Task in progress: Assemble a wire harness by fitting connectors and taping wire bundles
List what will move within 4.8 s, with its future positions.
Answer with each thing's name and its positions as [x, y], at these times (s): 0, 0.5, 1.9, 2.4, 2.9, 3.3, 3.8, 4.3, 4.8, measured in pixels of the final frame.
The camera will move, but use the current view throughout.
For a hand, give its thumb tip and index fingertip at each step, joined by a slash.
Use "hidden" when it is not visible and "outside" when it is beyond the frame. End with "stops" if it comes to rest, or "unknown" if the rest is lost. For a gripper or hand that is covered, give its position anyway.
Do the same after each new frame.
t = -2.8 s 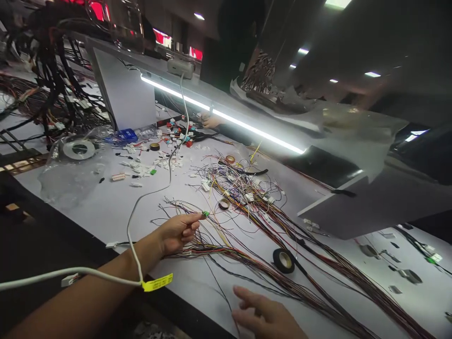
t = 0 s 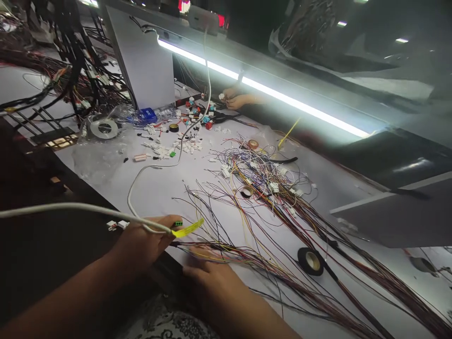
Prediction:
green plastic connector: [178, 224] hidden hidden hidden [184, 230] [183, 234] [186, 242] [181, 243] [178, 241]
multicolored wire harness: [233, 256] [220, 249] [213, 257] [214, 251] [232, 258] [236, 264] [241, 267] [238, 258] [236, 257]
left hand: [180, 229]/[181, 229] [188, 244]/[191, 241] [194, 265]/[204, 268] [196, 257]/[205, 257] [181, 230]/[185, 227] [180, 230]/[183, 230] [188, 240]/[185, 237] [179, 244]/[178, 239] [178, 243]/[185, 237]
right hand: [194, 290]/[180, 275] [233, 234]/[225, 232] [209, 237]/[209, 239] [220, 208]/[214, 205] [192, 231]/[187, 235] [195, 238]/[188, 244] [199, 244]/[200, 254] [196, 243]/[192, 250] [193, 241]/[190, 248]

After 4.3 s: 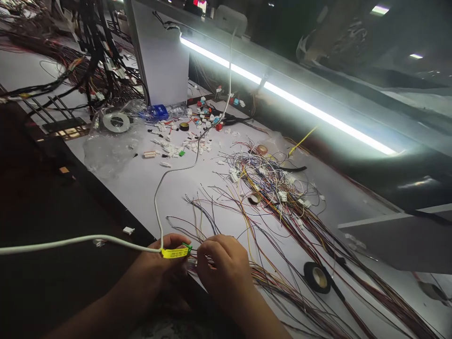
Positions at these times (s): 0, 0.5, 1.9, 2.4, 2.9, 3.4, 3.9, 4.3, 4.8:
green plastic connector: [189, 249] [186, 245] [157, 281] [215, 270] [245, 264] [247, 266] hidden hidden hidden
multicolored wire harness: [265, 280] [260, 277] [242, 270] [246, 270] [249, 270] [241, 271] [239, 260] [236, 250] [248, 251]
left hand: [188, 250]/[186, 243] [186, 248]/[193, 241] [160, 281]/[165, 283] [162, 291]/[164, 298] [167, 285]/[170, 275] [175, 297]/[172, 303] unknown
right hand: [206, 250]/[202, 257] [201, 247]/[198, 255] [241, 308]/[226, 304] unknown

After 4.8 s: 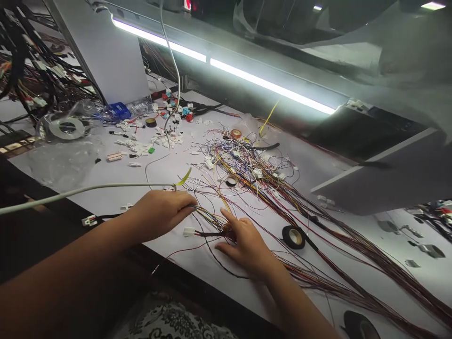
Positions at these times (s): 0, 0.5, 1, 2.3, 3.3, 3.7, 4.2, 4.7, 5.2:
multicolored wire harness: [221, 229] [222, 228] [227, 232] [227, 240] [234, 249] [242, 249] [224, 236] [222, 246] [210, 243]
left hand: [193, 210]/[194, 209] [197, 210]/[196, 207] [222, 239]/[223, 225] [214, 237]/[219, 239] [216, 239]/[219, 240] [197, 227]/[207, 220] [164, 196]/[170, 196] [146, 249]/[153, 246] [199, 245]/[202, 238]
right hand: [220, 247]/[221, 212] [228, 238]/[223, 216] [229, 230]/[226, 206] [236, 246]/[231, 248] [257, 255]/[256, 262] [281, 237]/[271, 234] [236, 214]/[232, 215] [216, 212]/[216, 209] [215, 226]/[214, 230]

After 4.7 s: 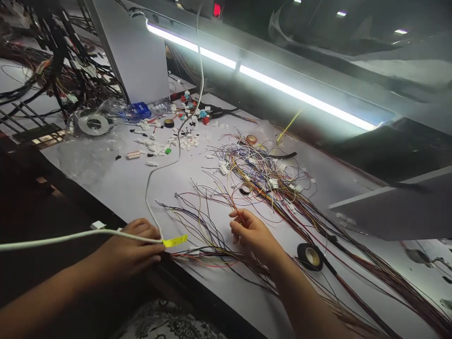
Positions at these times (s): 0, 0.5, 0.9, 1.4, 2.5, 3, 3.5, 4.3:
multicolored wire harness: [237, 258] [223, 252] [227, 260] [235, 260] [230, 250] [211, 249] [206, 241] [213, 242]
left hand: [159, 251]/[166, 249] [211, 253]/[214, 246] [208, 260]/[217, 261] [230, 239]/[231, 243] [200, 197]/[206, 203] [196, 199]/[201, 197] [189, 196]/[192, 202] [188, 200]/[189, 196]
right hand: [232, 221]/[231, 217] [229, 235]/[228, 239] [225, 241]/[227, 245] [235, 241]/[235, 245] [233, 226]/[230, 235] [194, 203]/[192, 209] [192, 203]/[190, 206] [202, 203]/[202, 206]

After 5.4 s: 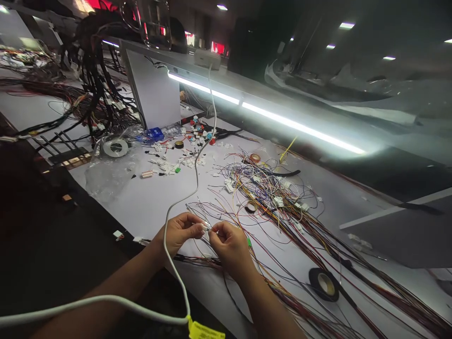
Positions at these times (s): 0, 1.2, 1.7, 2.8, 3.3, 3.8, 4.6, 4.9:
multicolored wire harness: [218, 264] [202, 266] [190, 268] [277, 294] [231, 275] [231, 274] [247, 280] [253, 283]
long white connector: [206, 227] [200, 235] [184, 230] [188, 220] [160, 324] [161, 322] stops
left hand: [204, 227]/[200, 224] [199, 235]/[198, 232] [193, 233]/[197, 231] [199, 230]/[200, 227] outside/[188, 328] [170, 315]/[188, 300] [182, 235]/[182, 237] [183, 237]/[182, 239]
right hand: [212, 234]/[211, 237] [202, 241]/[203, 250] [192, 241]/[191, 242] [225, 257]/[219, 251] [235, 248]/[229, 243] [241, 264]/[233, 260] [264, 279]/[256, 275] [271, 282]/[262, 276]

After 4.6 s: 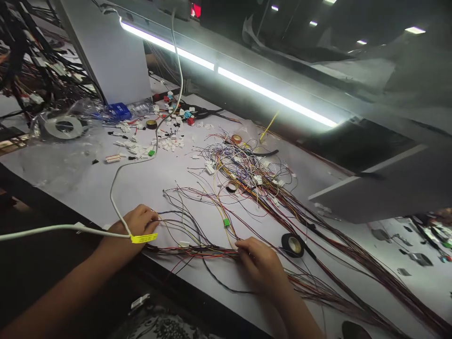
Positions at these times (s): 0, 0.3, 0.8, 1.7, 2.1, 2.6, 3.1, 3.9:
multicolored wire harness: [226, 253] [232, 255] [223, 252] [195, 252] [197, 250] [192, 252] [190, 252] [235, 255]
left hand: [158, 221]/[159, 223] [160, 223]/[160, 225] [161, 225]/[161, 220] [125, 170]/[131, 165] [139, 168]/[143, 168] [166, 210]/[173, 211] [169, 215]/[172, 217] [171, 220]/[175, 221]
right hand: [242, 250]/[235, 247] [249, 252]/[241, 247] [232, 247]/[228, 252] [186, 193]/[181, 194] [180, 202]/[179, 199] [181, 218]/[179, 218] [189, 220]/[186, 226] [183, 224]/[180, 232]

